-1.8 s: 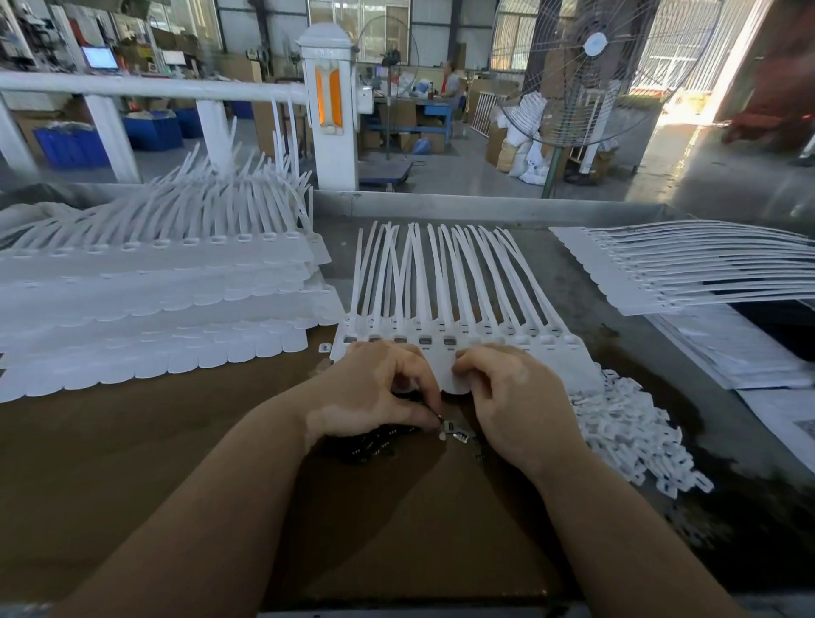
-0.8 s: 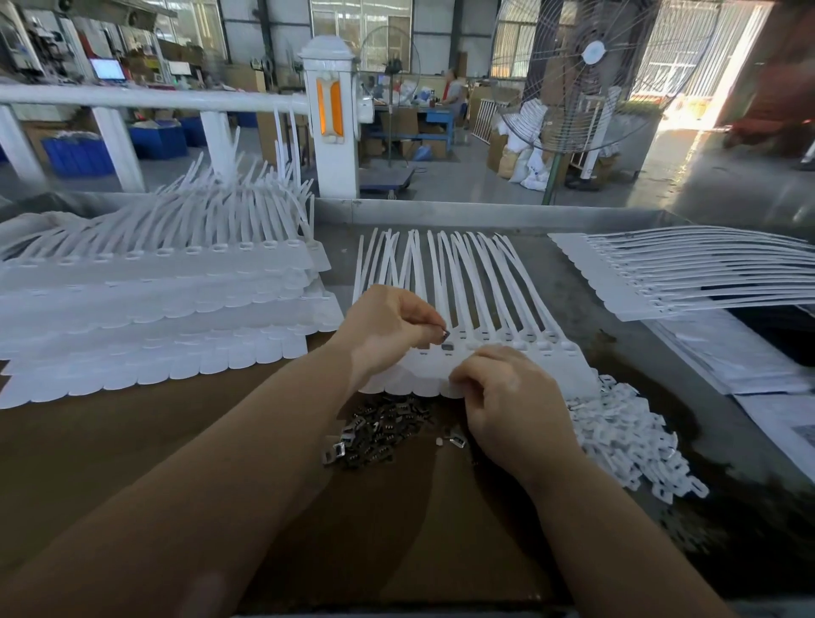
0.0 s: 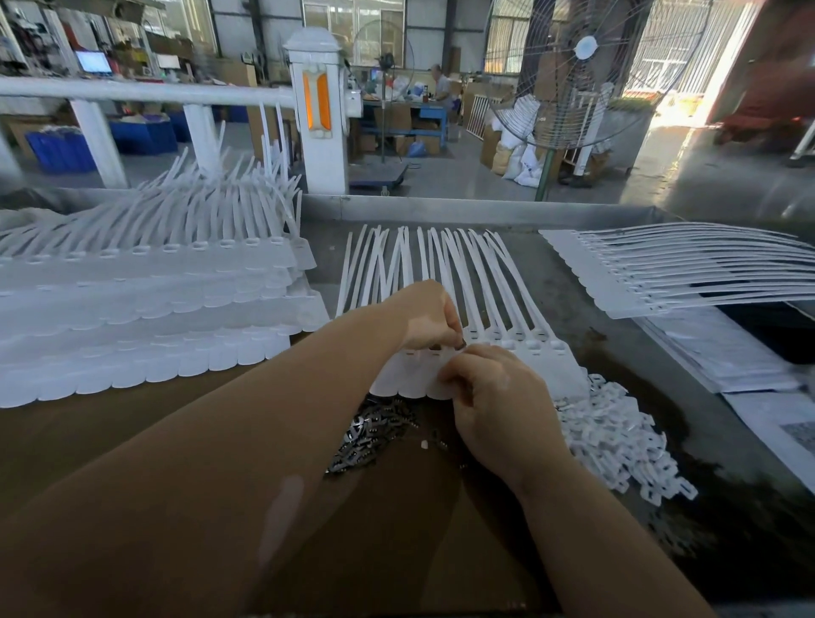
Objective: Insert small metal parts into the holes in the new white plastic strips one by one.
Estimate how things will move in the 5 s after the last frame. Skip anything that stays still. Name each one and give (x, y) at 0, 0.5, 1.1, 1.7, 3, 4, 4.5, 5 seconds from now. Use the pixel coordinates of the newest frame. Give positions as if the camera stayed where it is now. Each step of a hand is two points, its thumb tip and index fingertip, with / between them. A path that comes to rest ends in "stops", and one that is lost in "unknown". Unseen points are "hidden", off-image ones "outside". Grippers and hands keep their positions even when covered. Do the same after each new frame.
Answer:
white plastic strip sheet: (463, 316) (464, 316) (459, 316) (446, 317) (435, 317) stops
small metal clip: (460, 347) (461, 345) (457, 346) (410, 350) stops
left hand: (459, 336)/(462, 342) (464, 341)/(464, 337) (440, 331)/(464, 338) (393, 309)/(408, 310) (338, 318)/(338, 293) (343, 336)/(352, 300) (338, 339)/(349, 312) (339, 338)/(349, 313)
right hand: (460, 387)/(446, 383) (459, 386)/(445, 384) (464, 390)/(448, 386) (459, 382)/(446, 382) (448, 386)/(439, 385) (447, 386)/(438, 383) (426, 362)/(434, 374) (404, 412)/(398, 412)

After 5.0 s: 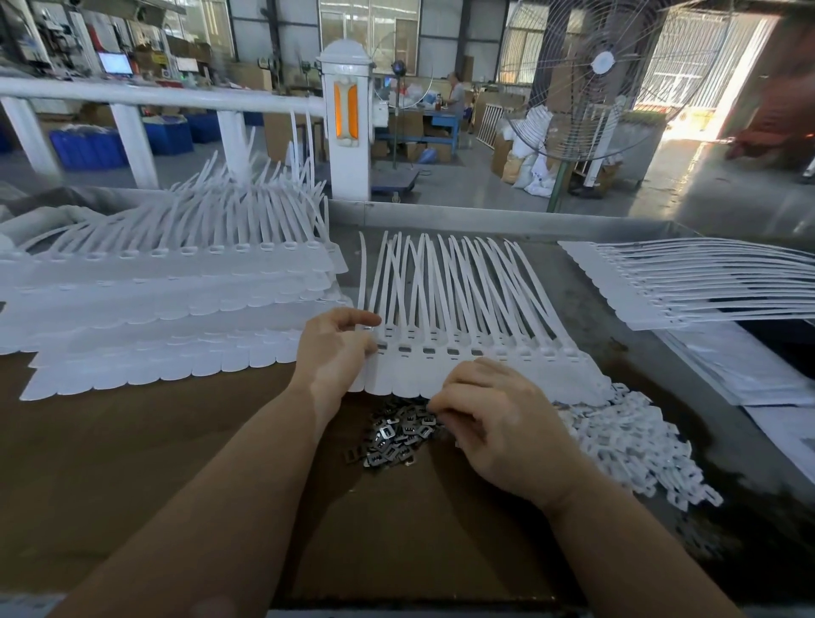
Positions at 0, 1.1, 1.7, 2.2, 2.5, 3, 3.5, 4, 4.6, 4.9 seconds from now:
small metal clip: (433, 410) (466, 369) (496, 357) (496, 358) (495, 352) (487, 348) stops
small metal clip: hidden hidden hidden hidden hidden hidden hidden hidden (433, 409) (452, 378)
left hand: (372, 338)/(384, 315) (374, 343)/(386, 319) (363, 338)/(369, 305) (351, 334)/(356, 300) (353, 333)/(361, 305) stops
right hand: (439, 410)/(434, 410) (473, 368)/(472, 371) (500, 354)/(499, 361) (500, 353)/(500, 358) (506, 340)/(498, 342) (502, 333)/(488, 330) (504, 336)/(487, 326) (461, 393)/(443, 401) (438, 416)/(440, 412) (459, 378)/(458, 380)

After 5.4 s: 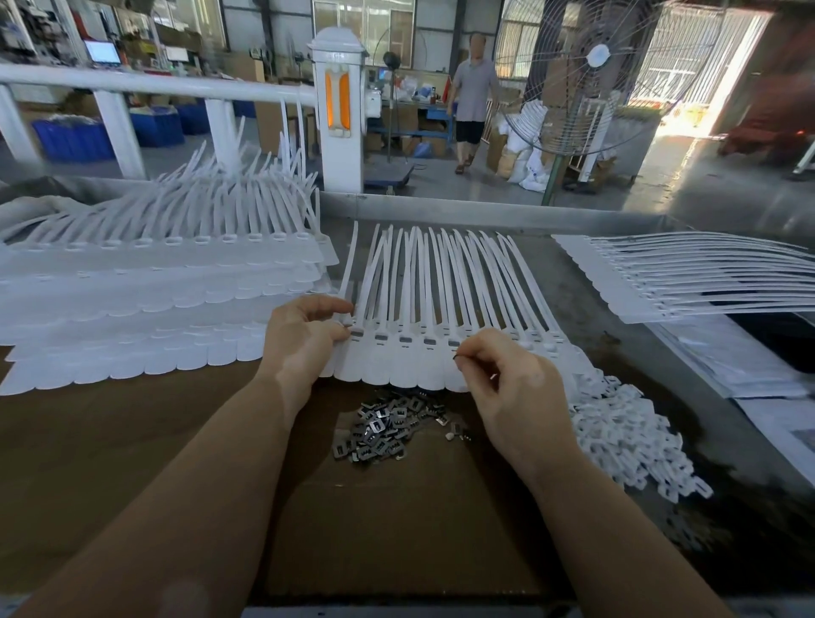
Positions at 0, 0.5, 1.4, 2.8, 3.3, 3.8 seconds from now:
small metal clip: (456, 356) (477, 347) (503, 336) hidden hidden (504, 347)
right hand: (462, 356)/(461, 361) (481, 346)/(471, 341) (509, 335)/(501, 329) (476, 336)/(458, 331) (468, 377)/(446, 383) (499, 415)/(482, 412)

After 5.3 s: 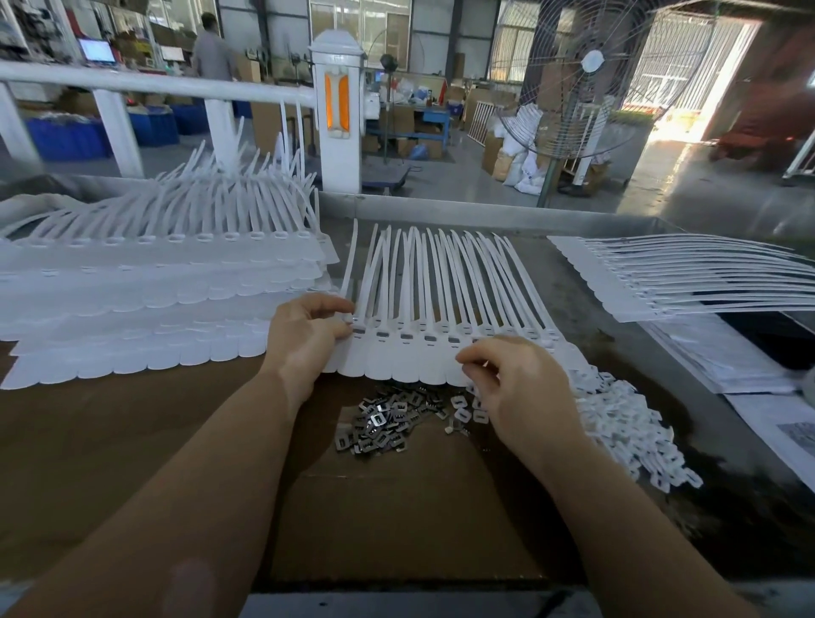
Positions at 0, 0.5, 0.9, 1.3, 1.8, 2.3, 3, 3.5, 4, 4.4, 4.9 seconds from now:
small metal clip: hidden hidden hidden hidden hidden hidden (428, 409) (456, 360) (491, 331) (518, 336) (490, 349)
right hand: (467, 365)/(458, 358) (458, 381)/(452, 377) (467, 362)/(466, 367) (466, 398)/(459, 388) (450, 423)/(447, 415) (434, 378)/(425, 373) (416, 413)/(430, 408) (453, 360)/(459, 363) (491, 331)/(485, 324) (525, 333)/(516, 332) (485, 348)/(483, 348)

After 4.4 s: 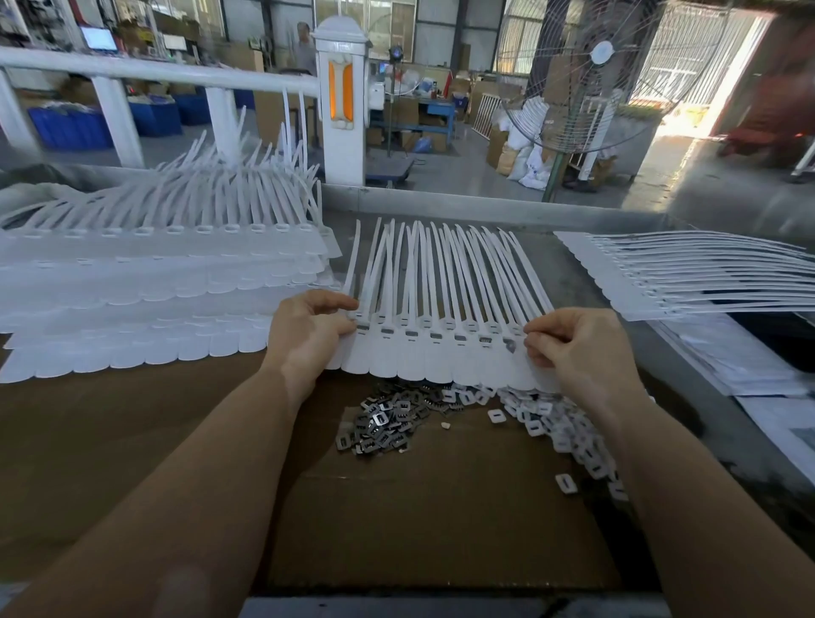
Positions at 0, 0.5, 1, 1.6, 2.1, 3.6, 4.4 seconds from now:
small metal clip: (525, 334) (495, 347) (506, 335) (535, 330) (532, 339) stops
right hand: (531, 332)/(522, 330) (490, 346)/(488, 345) (507, 331)/(508, 337) (536, 331)/(533, 327) (539, 330)/(531, 333) (550, 341)/(524, 320) (416, 392)/(409, 385)

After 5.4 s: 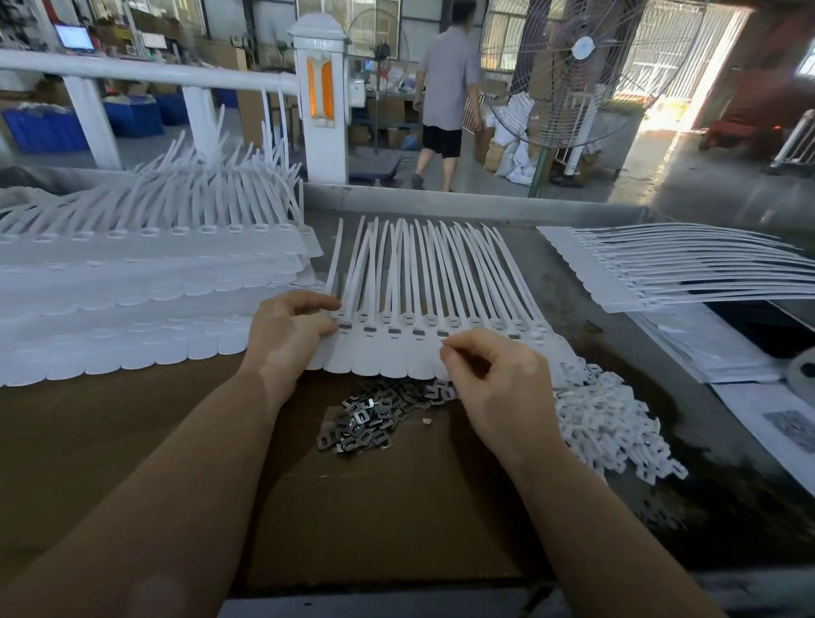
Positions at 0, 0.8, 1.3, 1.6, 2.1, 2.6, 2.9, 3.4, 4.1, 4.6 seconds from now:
small metal clip: (444, 344) (458, 341) (455, 343) (473, 336) (516, 318) (538, 327) (545, 323) (543, 332) stops
right hand: (446, 347)/(441, 344) (464, 344)/(458, 342) (455, 344)/(453, 337) (477, 336)/(466, 308) (518, 318)/(514, 311) (538, 329)/(536, 325) (551, 318)/(541, 322) (553, 319)/(538, 324) (479, 342)/(469, 336) (483, 354)/(472, 345)

